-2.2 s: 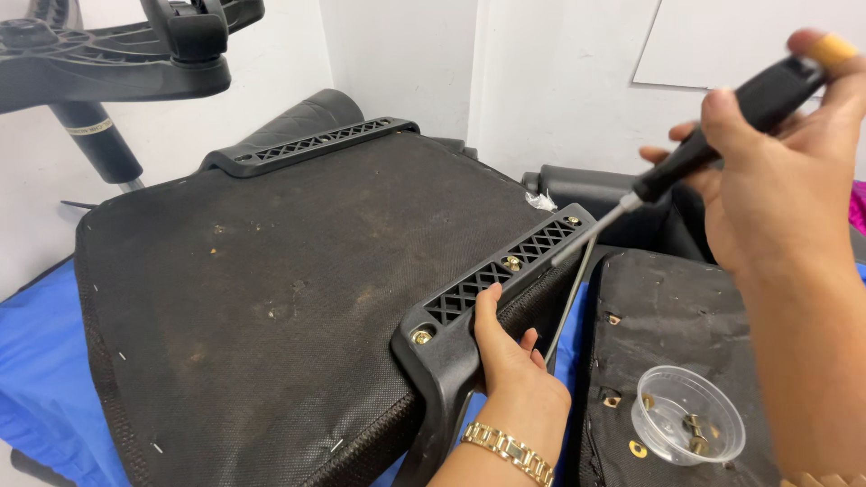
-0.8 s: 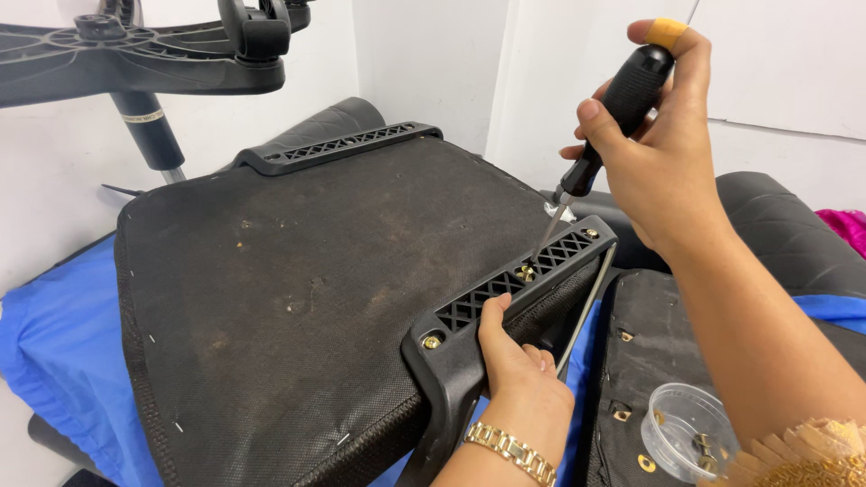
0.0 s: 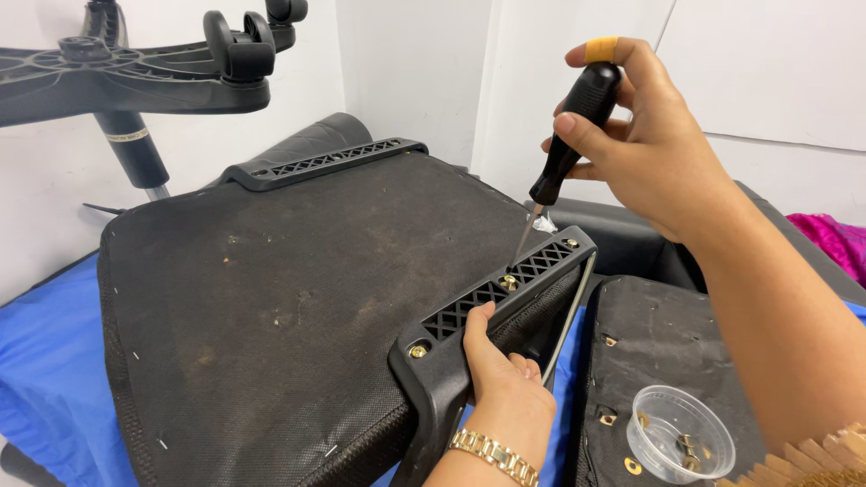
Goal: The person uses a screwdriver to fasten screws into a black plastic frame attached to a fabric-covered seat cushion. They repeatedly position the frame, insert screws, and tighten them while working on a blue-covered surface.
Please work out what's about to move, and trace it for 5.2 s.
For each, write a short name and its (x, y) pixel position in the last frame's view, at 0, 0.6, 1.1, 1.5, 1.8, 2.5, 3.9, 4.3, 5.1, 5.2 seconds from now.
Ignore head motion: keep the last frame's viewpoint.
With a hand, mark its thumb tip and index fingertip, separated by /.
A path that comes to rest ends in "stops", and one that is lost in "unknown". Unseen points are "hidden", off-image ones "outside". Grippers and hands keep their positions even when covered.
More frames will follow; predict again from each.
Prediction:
black-handled screwdriver: (558, 165) (559, 168) (568, 173) (542, 173) (551, 177) (534, 178) (538, 179) (535, 182) (541, 187) (541, 187)
left hand: (485, 303)/(507, 319) (486, 302)/(504, 321) (485, 304)/(505, 318) (484, 305)/(497, 320) (484, 308)/(497, 324) (481, 310)/(508, 333) (484, 312)/(500, 339) (481, 310)/(509, 330) (483, 311)/(506, 334) (483, 312)/(505, 337)
right hand: (559, 125)/(569, 63) (562, 123)/(574, 65) (560, 102)/(580, 87) (552, 108)/(537, 67) (542, 127)/(563, 82) (536, 117)/(538, 77) (546, 119)/(565, 80) (542, 124)/(556, 89) (527, 124)/(583, 100) (530, 125)/(569, 78)

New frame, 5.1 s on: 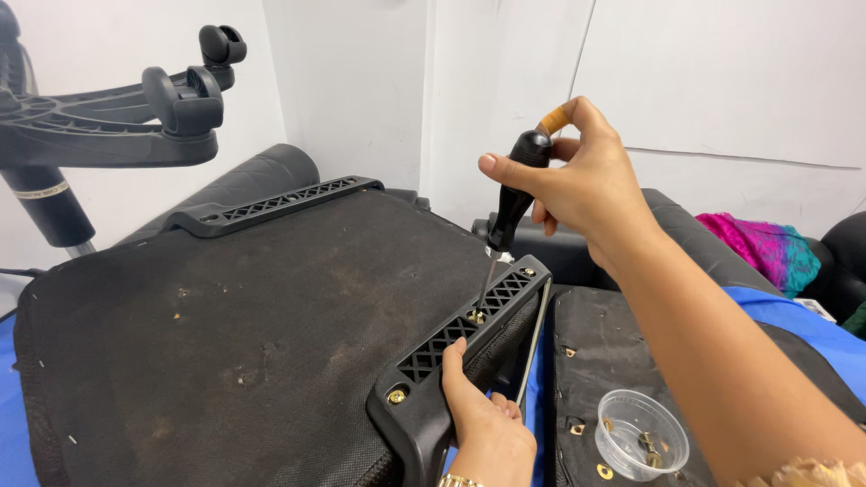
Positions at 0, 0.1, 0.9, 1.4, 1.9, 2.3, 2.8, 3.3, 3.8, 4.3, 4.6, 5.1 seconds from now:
black-handled screwdriver: (506, 221) (507, 221) (506, 219) (505, 223) (507, 223) (517, 224) (510, 226) (503, 225) (627, 293) (525, 405) (525, 453) (510, 404)
black plastic lattice armrest frame: (441, 350) (442, 351) (443, 353) (441, 355) (440, 353) (442, 352) (443, 350) (440, 351) (436, 348) (437, 354) (440, 350) (452, 337)
left hand: (458, 340)/(481, 359) (458, 341)/(481, 362) (462, 344)/(482, 371) (456, 346)/(486, 364) (457, 342)/(488, 366) (458, 341)/(484, 374) (460, 339)/(496, 366) (456, 338)/(488, 359) (452, 337)/(481, 364) (460, 345)/(493, 381) (499, 324)/(510, 314) (434, 294)/(438, 283)
right hand: (489, 164)/(536, 138) (493, 165)/(523, 119) (513, 158)/(515, 132) (502, 160)/(527, 142) (514, 161)/(508, 128) (515, 163)/(546, 138) (503, 177)/(536, 147) (498, 178)/(521, 139) (663, 207)/(675, 203) (516, 342)/(509, 385) (523, 351)/(508, 357) (516, 311)/(515, 341)

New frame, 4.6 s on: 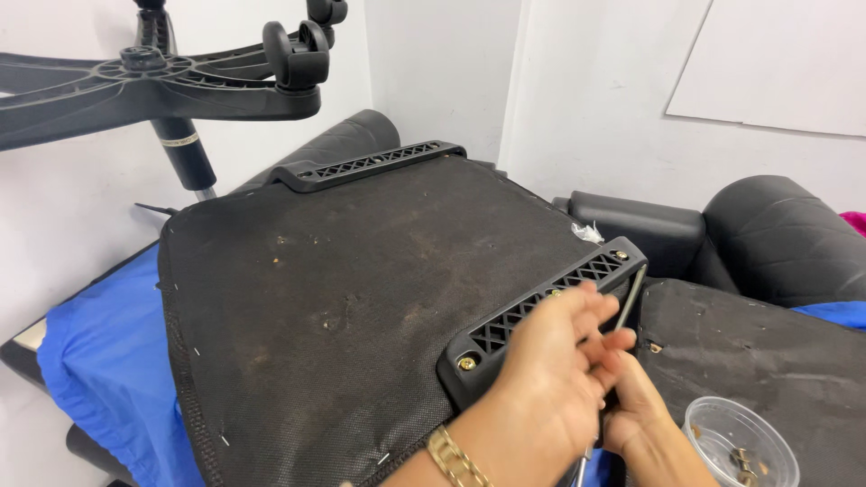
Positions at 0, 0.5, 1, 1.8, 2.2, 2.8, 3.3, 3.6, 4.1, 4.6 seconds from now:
black-handled screwdriver: (590, 440) (579, 388) (567, 395) (594, 401) (556, 393) (565, 401) (707, 221) (662, 185) (625, 190) (607, 175)
black plastic lattice armrest frame: (509, 325) (525, 314) (533, 306) (518, 298) (526, 303) (533, 313) (532, 318) (537, 314) (536, 315) (533, 320)
left hand: (582, 301)/(593, 294) (514, 263)/(517, 255) (526, 343)/(518, 312) (497, 311)/(495, 311) (496, 296)/(496, 297) (558, 258)/(559, 253) (551, 282)/(560, 257) (548, 281)/(564, 268) stops
right hand: (599, 337)/(581, 341) (595, 293)/(591, 325) (583, 302)/(573, 334) (593, 297)/(596, 320) (532, 295)/(591, 313) (551, 298)/(585, 309) (792, 106)/(795, 132) (737, 58)/(757, 89) (666, 66)/(691, 93) (622, 117)/(654, 90)

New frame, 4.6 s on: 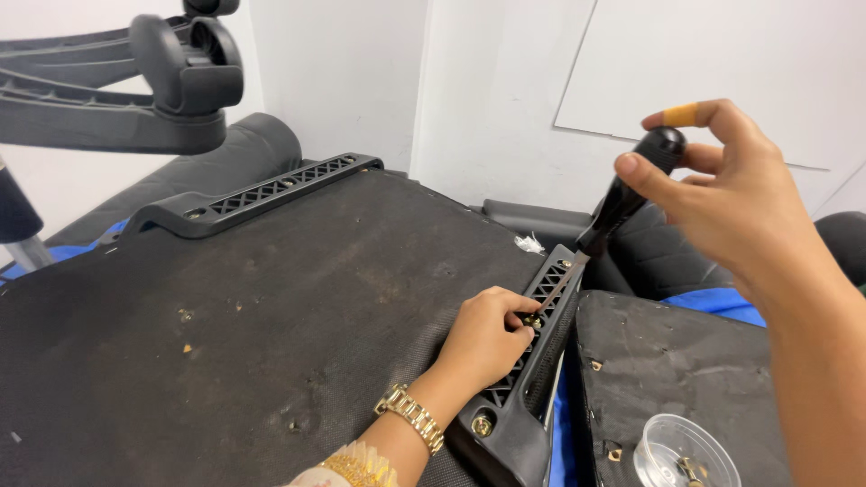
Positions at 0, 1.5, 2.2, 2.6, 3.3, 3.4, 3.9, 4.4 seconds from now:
black-handled screwdriver: (605, 222) (585, 222) (588, 219) (595, 225) (580, 217) (580, 216) (587, 214) (583, 225)
left hand: (529, 331)/(537, 308) (529, 329)/(529, 283) (528, 328)/(531, 295) (533, 326)/(534, 302) (531, 336)/(540, 294) (530, 337)/(540, 292) (498, 304)/(512, 266) (515, 276)/(515, 286)
right hand: (625, 162)/(649, 131) (600, 167)/(625, 123) (610, 171)/(622, 120) (594, 177)/(638, 136) (602, 167)/(606, 123) (606, 164)/(599, 114) (610, 162)/(619, 104) (582, 174)/(609, 138)

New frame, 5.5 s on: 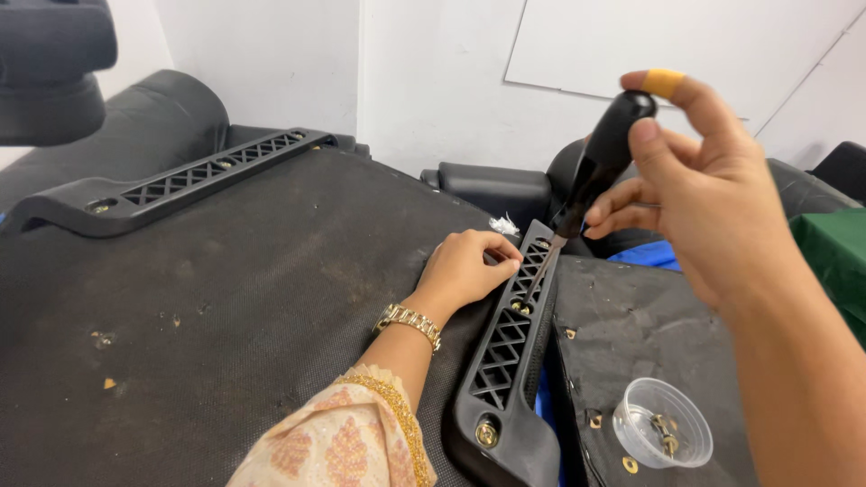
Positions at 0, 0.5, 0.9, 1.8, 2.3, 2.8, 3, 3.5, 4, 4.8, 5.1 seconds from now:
black-handled screwdriver: (582, 200) (587, 203) (637, 197) (552, 434) (548, 429) (554, 409) (554, 388) (548, 414) (681, 255) (614, 207) (600, 193)
black plastic lattice armrest frame: (505, 361) (499, 364) (498, 358) (497, 361) (498, 344) (506, 348) (510, 337) (511, 341) (513, 346) (507, 353) (509, 352)
left hand: (518, 266)/(514, 261) (526, 277)/(524, 265) (525, 280)/(524, 262) (534, 285)/(534, 261) (524, 286)/(521, 262) (527, 313)/(521, 275) (527, 338)/(507, 277) (535, 363)/(508, 281) (536, 364)/(514, 299) stops
right hand: (634, 126)/(626, 84) (617, 135)/(645, 94) (708, 135)/(721, 104) (590, 326)/(530, 360) (533, 329)/(520, 354) (533, 325)/(521, 347) (538, 318)/(519, 334) (556, 345)/(529, 355) (740, 207)/(749, 197) (634, 146)/(701, 90) (646, 135)/(642, 83)

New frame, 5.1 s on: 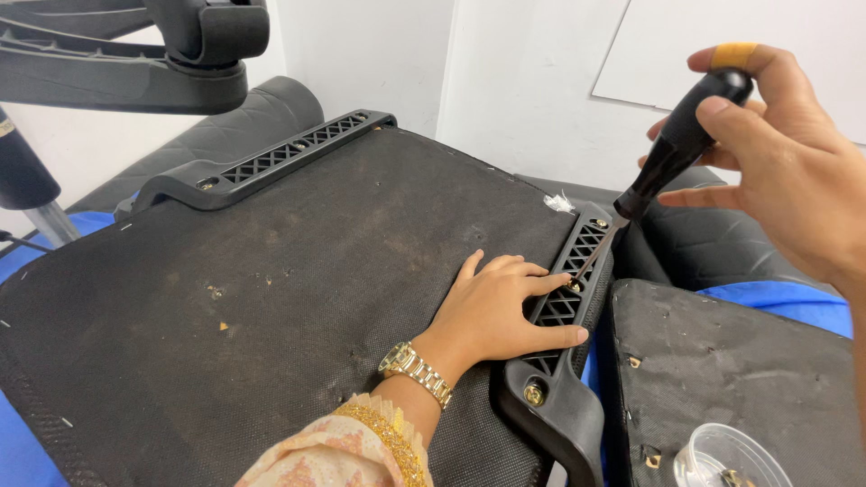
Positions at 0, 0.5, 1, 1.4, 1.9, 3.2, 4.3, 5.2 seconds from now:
black fabric-covered seat cushion: (304, 307) (304, 307) (304, 307) (304, 307) (304, 307) (336, 313) (334, 318) (366, 317)
black plastic lattice armrest frame: (556, 331) (556, 329) (551, 327) (549, 326) (544, 326) (541, 315) (545, 322) (586, 283)
brass screw: (574, 287) (573, 282) (571, 284) (575, 281) (592, 278) stops
left hand: (582, 345)/(565, 282) (581, 340)/(562, 279) (578, 340)/(558, 280) (580, 336)/(558, 280) (568, 316)/(552, 277) (320, 235)/(318, 211) (196, 207)/(127, 230) (138, 203)/(94, 249)
right hand: (707, 113)/(705, 65) (668, 105)/(717, 60) (682, 111)/(745, 91) (694, 113)/(706, 79) (674, 118)/(664, 69) (605, 369)/(596, 389) (625, 399)/(617, 415) (627, 394)/(619, 408)

